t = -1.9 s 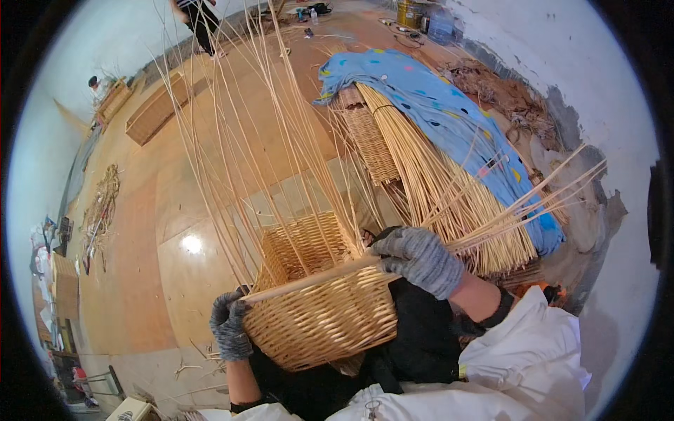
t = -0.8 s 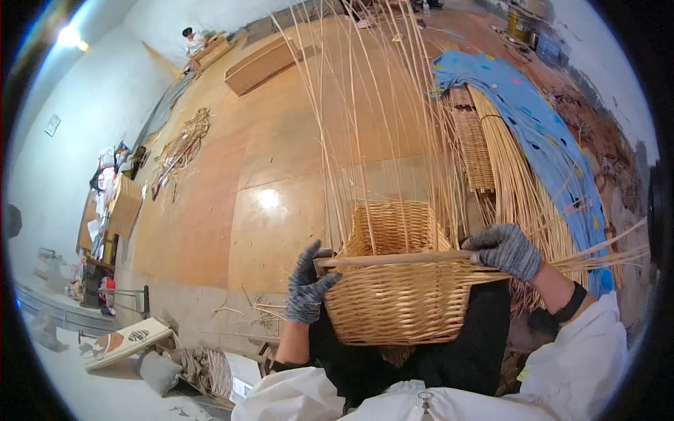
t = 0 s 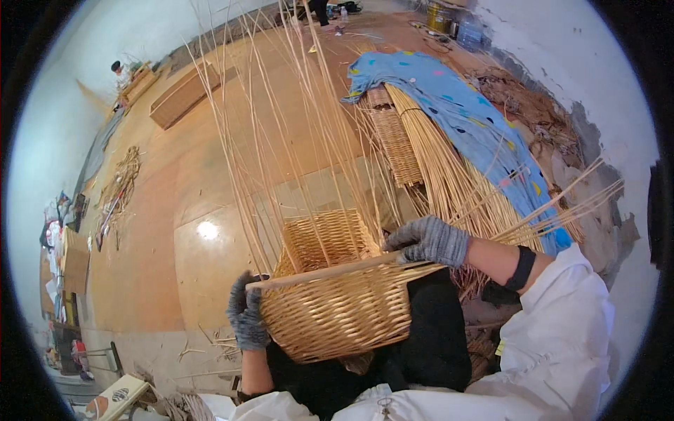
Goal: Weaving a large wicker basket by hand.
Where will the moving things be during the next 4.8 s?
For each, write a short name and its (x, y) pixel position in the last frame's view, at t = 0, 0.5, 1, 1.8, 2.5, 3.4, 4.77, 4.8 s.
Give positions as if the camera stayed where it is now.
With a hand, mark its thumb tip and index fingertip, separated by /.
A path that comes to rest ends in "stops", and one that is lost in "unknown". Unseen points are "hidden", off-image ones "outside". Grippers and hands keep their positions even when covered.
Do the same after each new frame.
unfinished wicker basket: (332, 287) (345, 282) (332, 281) (335, 275) (337, 279) (335, 282) (355, 259) (354, 258)
left hand: (258, 289)/(250, 277) (367, 272)/(371, 253) (360, 274)/(369, 254) (356, 279)/(361, 259) (356, 272)/(362, 251) (359, 272)/(365, 252) (344, 258)/(329, 242) (342, 258)/(328, 241)
right hand: (399, 262)/(388, 244) (398, 267)/(385, 243) (390, 264)/(381, 250) (384, 258)/(379, 254) (386, 254)/(372, 250) (400, 256)/(399, 226) (451, 371)/(451, 370) (450, 375)/(452, 375)

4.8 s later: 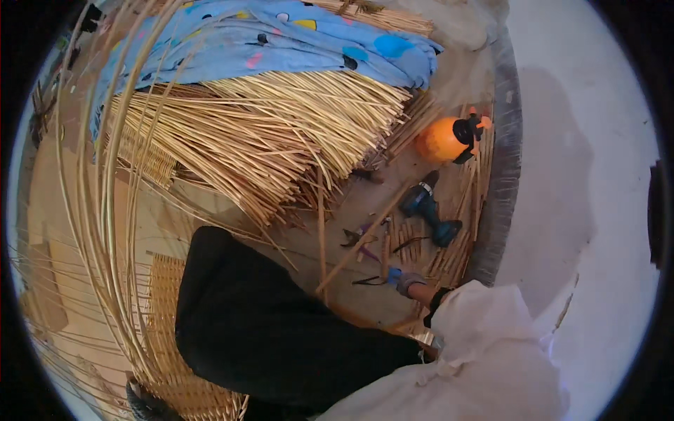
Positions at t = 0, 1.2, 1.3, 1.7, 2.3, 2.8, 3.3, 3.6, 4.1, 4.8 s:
unfinished wicker basket: (168, 342) (179, 380) (175, 391) (167, 388) stops
thick wooden stick: hidden (152, 398) (147, 406) outside outside outside (205, 400) (207, 403) (212, 400) outside
purple-handled pruning shears: (360, 241) (271, 341) (231, 370) (194, 390) (210, 388) (229, 379) (226, 363) (226, 359) (233, 364) (233, 350)
left hand: (143, 391)/(130, 385) (154, 371)/(141, 362) (145, 376)/(131, 370) (156, 419)/(142, 414) (182, 417)/(162, 409) outside/(211, 408) (209, 399)/(208, 397) (207, 404)/(212, 398) (220, 408)/(225, 397) (189, 420)/outside
right hand: (396, 286)/(400, 281) (273, 348)/(266, 319) (232, 381)/(224, 351) (208, 404)/(161, 371) (226, 402)/(184, 370) (239, 396)/(212, 365) (236, 379)/(215, 353) (237, 376)/(213, 350) (241, 377)/(215, 354) (245, 368)/(215, 348)

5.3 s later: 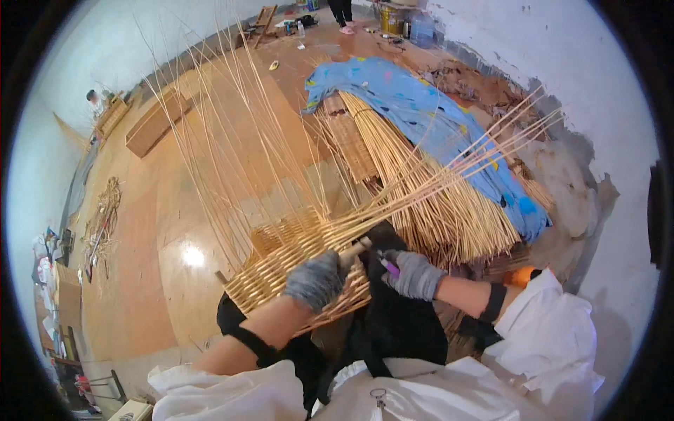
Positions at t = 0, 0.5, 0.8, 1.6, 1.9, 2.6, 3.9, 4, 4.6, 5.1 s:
thick wooden stick: (335, 263) (322, 317) (352, 280) (339, 284) (334, 285) (337, 269) (335, 265) (331, 270) (328, 325) (320, 320)
purple-handled pruning shears: (385, 262) (380, 274) (392, 272) (375, 265) (381, 255) (378, 254) (378, 251) (372, 257) (378, 275) (378, 272)
left hand: (346, 265)/(332, 266) (348, 276)/(352, 293) (355, 292)/(358, 280) (350, 299)/(353, 283) (343, 278)/(346, 259) (344, 267)/(352, 230) (350, 260)/(339, 259) (340, 267)/(330, 270) (349, 282)/(350, 297) (340, 274)/(343, 287)
right hand: (382, 274)/(383, 258) (384, 285)/(378, 268) (393, 275)/(389, 266) (374, 276)/(379, 268) (375, 269)/(381, 257) (380, 263)/(385, 255) (376, 264)/(385, 257) (370, 267)/(380, 260) (376, 285)/(378, 274) (374, 278)/(377, 267)

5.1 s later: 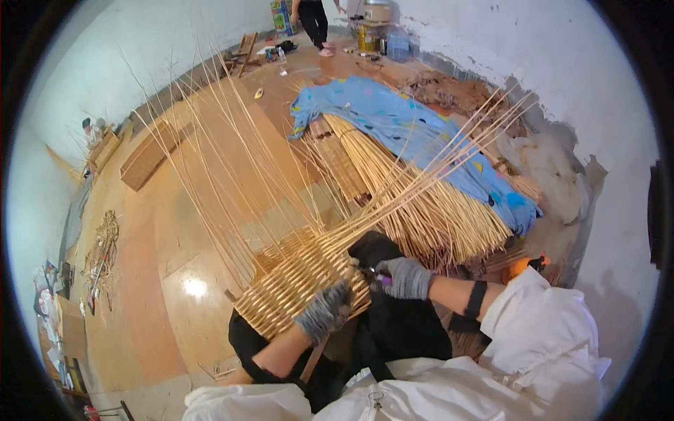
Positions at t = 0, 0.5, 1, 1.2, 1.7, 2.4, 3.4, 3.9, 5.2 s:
unfinished wicker basket: (298, 281) (298, 281) (298, 281) (298, 281) (298, 281) (293, 284) (296, 279) (295, 281) (289, 263)
thick wooden stick: (327, 326) (323, 325) (307, 327) (294, 329) (289, 302) (279, 271) (288, 267) (288, 276) (284, 279)
purple-handled pruning shears: (378, 277) (366, 271) (369, 263) (426, 251) hidden hidden hidden hidden hidden
left hand: (342, 281)/(346, 293) (333, 288)/(335, 300) (321, 293)/(328, 314) (285, 293)/(300, 306) (245, 304)/(244, 297) (236, 298)/(234, 288) (243, 297)/(240, 287) (317, 259)/(321, 235) (307, 275)/(308, 252)
right hand: (375, 283)/(377, 273) (365, 281)/(374, 271) (372, 276)/(375, 267) (420, 250)/(411, 253) (386, 274)/(380, 256) (326, 252)/(317, 242) (333, 245)/(333, 233) (343, 240)/(341, 227) (327, 252)/(336, 241)

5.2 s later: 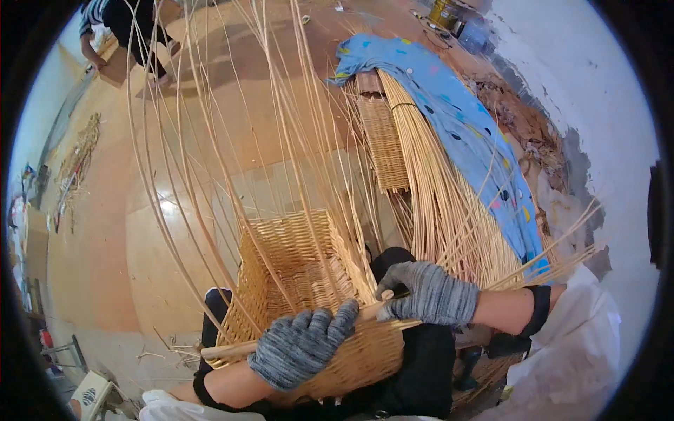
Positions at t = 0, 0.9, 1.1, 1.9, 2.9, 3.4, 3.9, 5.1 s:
unfinished wicker basket: (307, 305) (311, 320) (312, 314) (310, 306) (305, 311) (312, 306) (295, 301) (308, 311)
thick wooden stick: (300, 335) (307, 321) (311, 316) (324, 296) (311, 307) (324, 317) (282, 295) (309, 308)
left hand: (334, 335)/(345, 305) (214, 339)/(227, 333) (231, 338)/(235, 326) (264, 323)/(253, 307) (228, 331)/(229, 317) (227, 290)/(233, 312) (193, 287)/(204, 302) (304, 387)/(304, 377)
right hand: (378, 319)/(385, 292) (398, 310)/(394, 290) (402, 319)/(396, 296) (275, 330)/(265, 313) (273, 331)/(270, 318) (413, 313)/(412, 297) (504, 336)/(487, 334) (435, 368)/(434, 363)

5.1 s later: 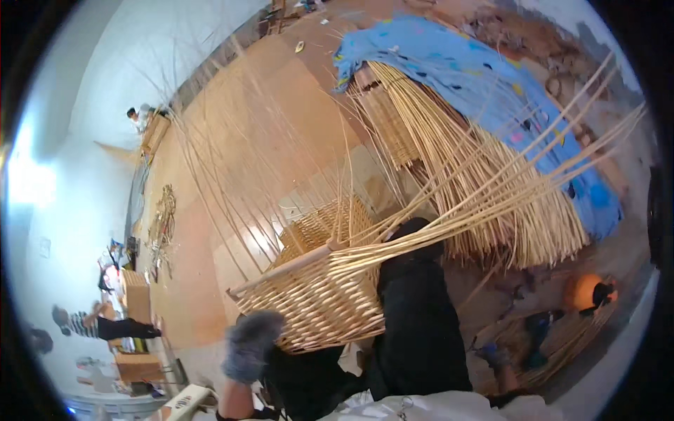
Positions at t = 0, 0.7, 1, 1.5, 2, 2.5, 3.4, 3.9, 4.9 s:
unfinished wicker basket: (316, 279) (316, 279) (316, 279) (316, 279) (316, 279) (306, 260) (269, 216) (302, 220) (336, 292)
thick wooden stick: (282, 269) (282, 269) (282, 269) (282, 269) (282, 269) (256, 260) (184, 259) (214, 253) hidden
blue tape measure: (488, 350) (343, 245) (417, 203) (412, 198) (488, 271) hidden hidden hidden hidden
left hand: (272, 328)/(272, 319) (224, 308)/(226, 308) (239, 293)/(243, 294) (232, 293)/(235, 289) (222, 286)/(221, 274) (277, 212)/(277, 207) (152, 259)/(163, 246) (184, 276)/(196, 263) (253, 324)/(243, 310)
right hand: (485, 345)/(487, 338) (343, 261)/(359, 238) (405, 208)/(418, 195) (402, 205)/(418, 187) (474, 271)/(489, 257) (500, 320)/(509, 305) (288, 47)/(323, 41) (346, 70)/(376, 59) (418, 199)/(428, 203)

